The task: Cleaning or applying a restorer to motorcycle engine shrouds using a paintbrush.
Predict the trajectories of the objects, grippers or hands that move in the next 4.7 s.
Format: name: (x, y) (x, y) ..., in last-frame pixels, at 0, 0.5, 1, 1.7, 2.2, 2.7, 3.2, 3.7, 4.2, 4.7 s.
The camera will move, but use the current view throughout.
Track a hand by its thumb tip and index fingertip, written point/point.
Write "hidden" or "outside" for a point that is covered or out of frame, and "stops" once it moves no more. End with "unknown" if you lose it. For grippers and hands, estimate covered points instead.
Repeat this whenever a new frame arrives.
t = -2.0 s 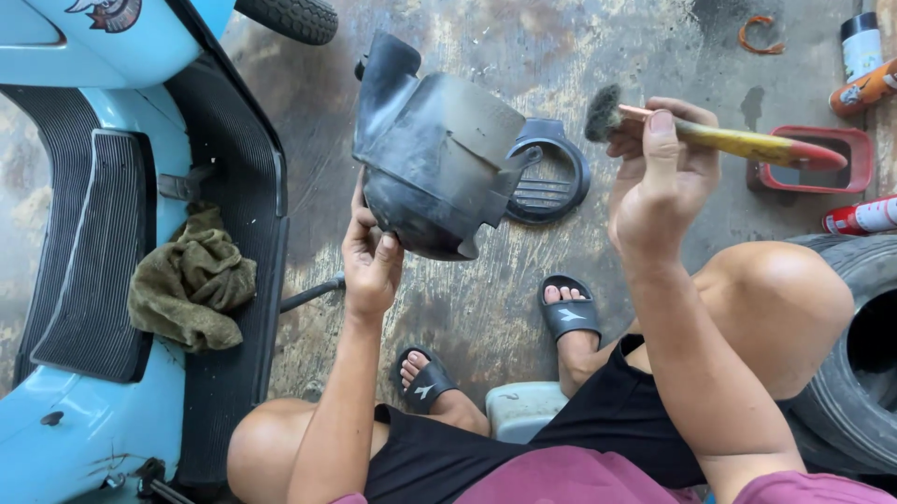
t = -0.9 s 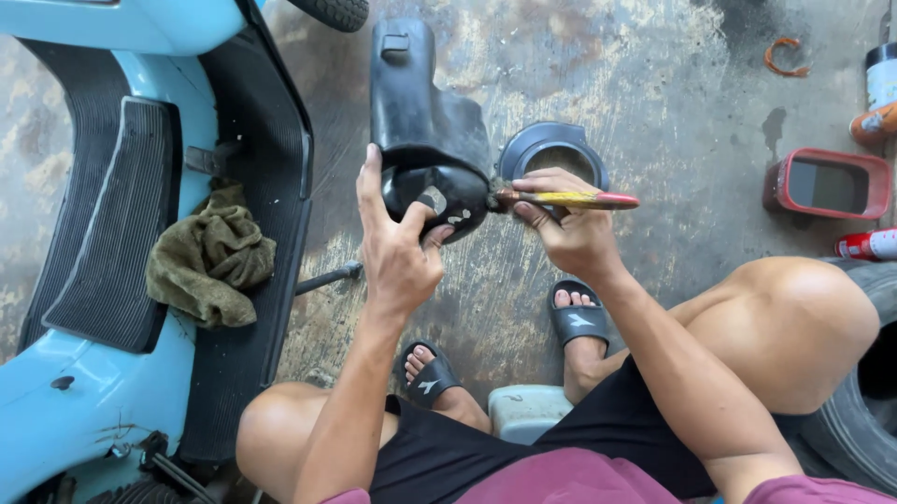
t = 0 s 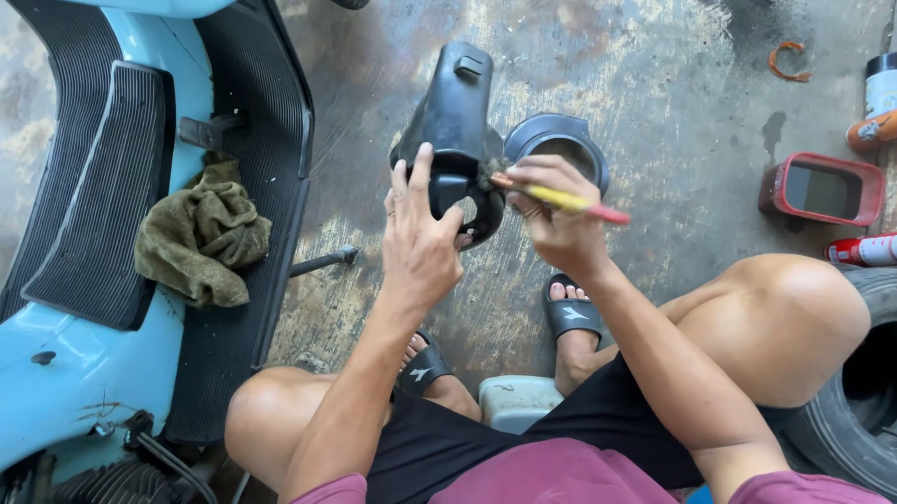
black domed engine shroud: (451, 144) (463, 168) (472, 178) (488, 182) (470, 196) (456, 182) (448, 196) (442, 173) (454, 178) (467, 179)
yellow and red paintbrush: (555, 196) (541, 202) (538, 201) (659, 143) (651, 139) (514, 242) (533, 216) (615, 164) (622, 167) (638, 158)
left hand: (468, 230)/(454, 220) (480, 242)/(464, 226) (486, 249)/(466, 230) (491, 249)/(473, 237) (457, 211)/(443, 208) (442, 201)/(434, 210) (439, 202)/(427, 209) (417, 179)/(420, 206) (401, 175)/(427, 202) (384, 177)/(428, 214)
right hand: (504, 190)/(504, 176) (495, 193)/(493, 184) (493, 199)/(491, 193) (608, 139)/(609, 127) (602, 135)/(596, 129) (473, 240)/(474, 229) (488, 210)/(496, 199) (576, 160)/(568, 158) (575, 161)/(572, 149) (593, 152)/(589, 140)

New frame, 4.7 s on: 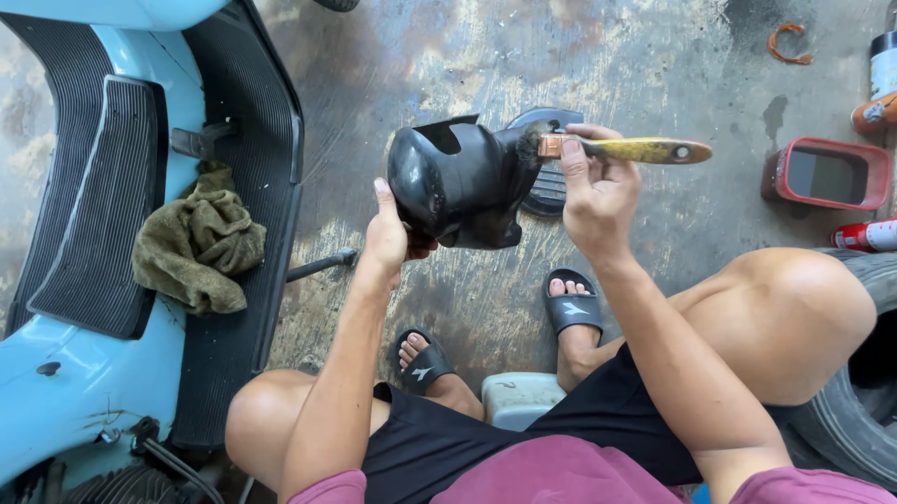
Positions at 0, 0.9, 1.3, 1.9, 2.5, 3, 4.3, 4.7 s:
black domed engine shroud: (458, 179) (455, 171) (460, 171) (479, 187) (468, 183) (470, 190) (467, 180) (467, 177)
yellow and red paintbrush: (617, 148) (619, 147) (583, 166) (588, 163) (538, 207) (603, 140) (703, 115) (708, 118)
left hand: (377, 181)/(423, 215) (467, 213)/(396, 162) (483, 227)/(414, 180) (490, 234)/(429, 189) (491, 230)/(433, 184) (475, 228)/(422, 177) (460, 248)/(412, 171) (461, 242)/(413, 167)
right hand: (571, 145)/(568, 133) (581, 138)/(577, 138) (531, 150)/(532, 137) (540, 152)/(544, 143) (490, 199)/(494, 187) (550, 140)/(550, 136) (653, 103)/(659, 81) (654, 112)/(664, 92)

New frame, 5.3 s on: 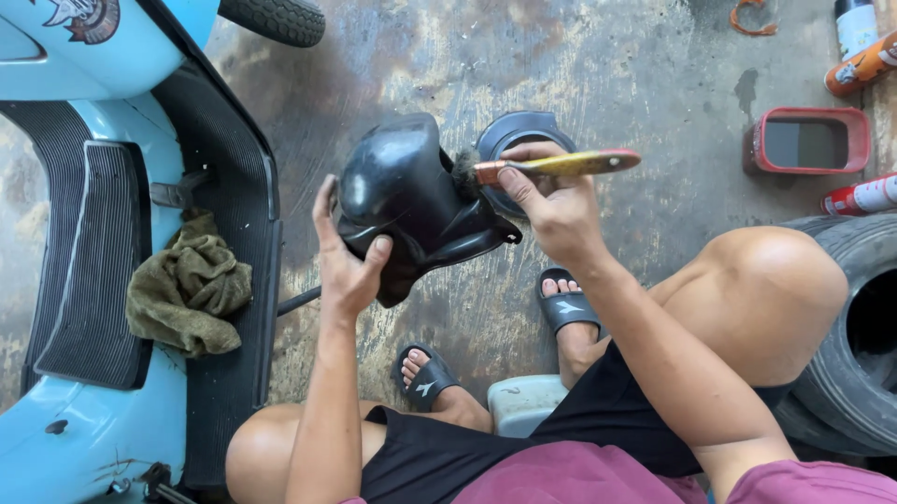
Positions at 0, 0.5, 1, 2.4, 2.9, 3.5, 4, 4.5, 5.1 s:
black domed engine shroud: (413, 206) (416, 215) (416, 215) (404, 196) (409, 196) (409, 189) (403, 191) (414, 199) (415, 197)
yellow and red paintbrush: (548, 167) (540, 177) (547, 172) (544, 174) (554, 166) (558, 174) (548, 182) (567, 179) (570, 179)
left hand: (399, 240)/(331, 178) (421, 252)/(352, 190) (418, 262)/(350, 192) (430, 250)/(346, 196) (433, 254)/(352, 205) (438, 252)/(353, 202) (434, 247)/(352, 206) (440, 265)/(359, 212) (441, 262)/(359, 209)
right hand: (503, 172)/(507, 158) (488, 192)/(493, 176) (495, 183)/(499, 177) (498, 178)/(507, 174) (515, 156)/(514, 156) (499, 169)/(502, 162) (500, 171)/(503, 170) (521, 165)/(522, 170) (522, 169)/(518, 168)

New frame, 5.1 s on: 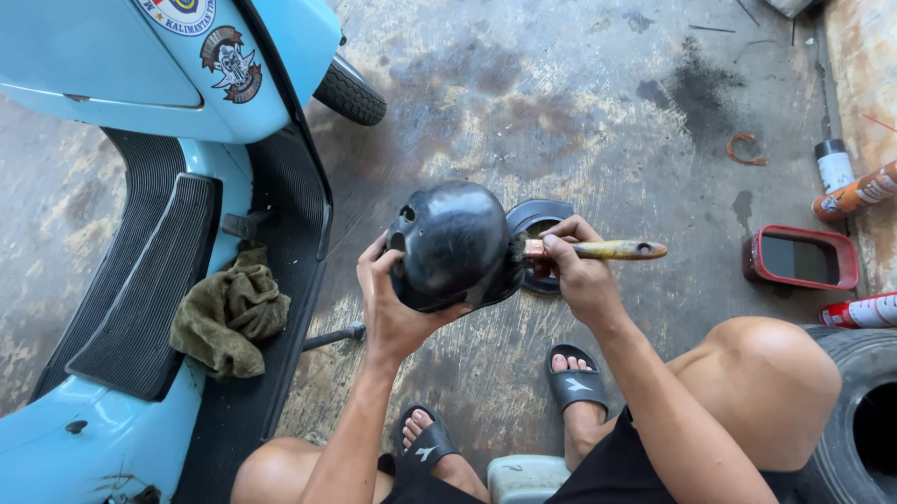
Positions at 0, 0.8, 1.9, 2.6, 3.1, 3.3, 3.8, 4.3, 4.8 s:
right hand: (548, 236)/(543, 235) (549, 238)/(541, 237) (541, 240)/(536, 239) (544, 240)/(538, 241) (543, 234)/(538, 234) (541, 243)/(534, 242) (538, 240)/(531, 239) (535, 245)/(526, 243) (526, 251)/(520, 251)

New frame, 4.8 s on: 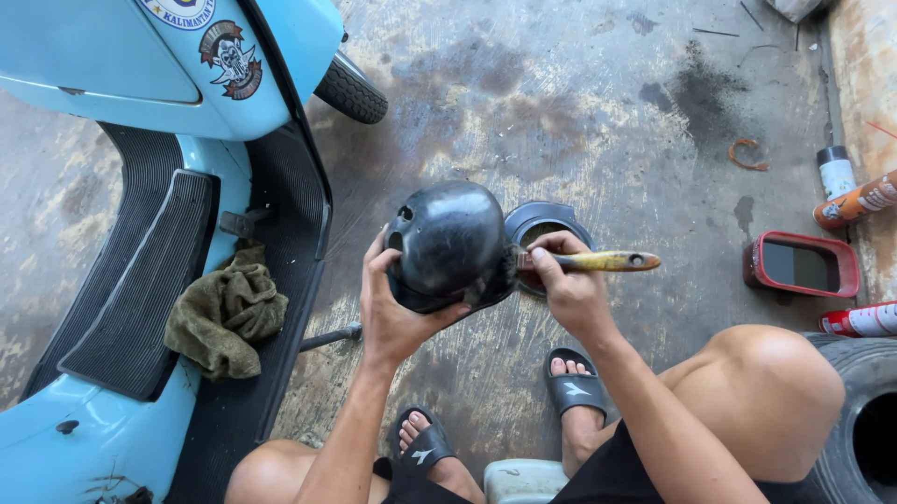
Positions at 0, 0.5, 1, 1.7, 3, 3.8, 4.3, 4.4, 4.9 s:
black domed engine shroud: (450, 248) (460, 255) (458, 253) (461, 256) (464, 255) (467, 258) (462, 255) (450, 250) (451, 249)
yellow and red paintbrush: (584, 260) (596, 256) (593, 260) (598, 256) (601, 253) (603, 251) (597, 259) stops
left hand: (467, 306)/(404, 254) (477, 316)/(413, 262) (477, 313)/(412, 262) (478, 316)/(414, 265) (482, 317)/(416, 262) (482, 319)/(418, 263) (482, 315)/(416, 261) (472, 308)/(404, 259) (472, 310)/(406, 259)
right hand: (531, 253)/(525, 252) (540, 244)/(538, 241) (542, 246)/(540, 242) (541, 244)/(539, 242) (545, 239)/(542, 241) (549, 237)/(544, 240) (543, 240)/(540, 240) (536, 252)/(534, 252) (534, 251)/(533, 251)

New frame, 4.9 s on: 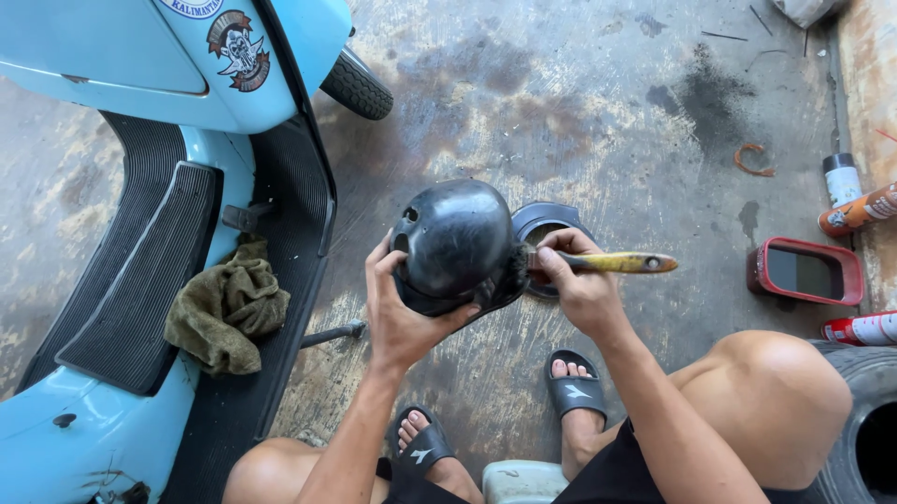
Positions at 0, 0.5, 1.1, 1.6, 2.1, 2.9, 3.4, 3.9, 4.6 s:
right hand: (539, 250)/(538, 250) (557, 236)/(552, 235) (535, 256)/(535, 256) (548, 241)/(546, 243) (550, 243)/(548, 244) (536, 253)/(535, 252) (540, 244)/(540, 244) stops

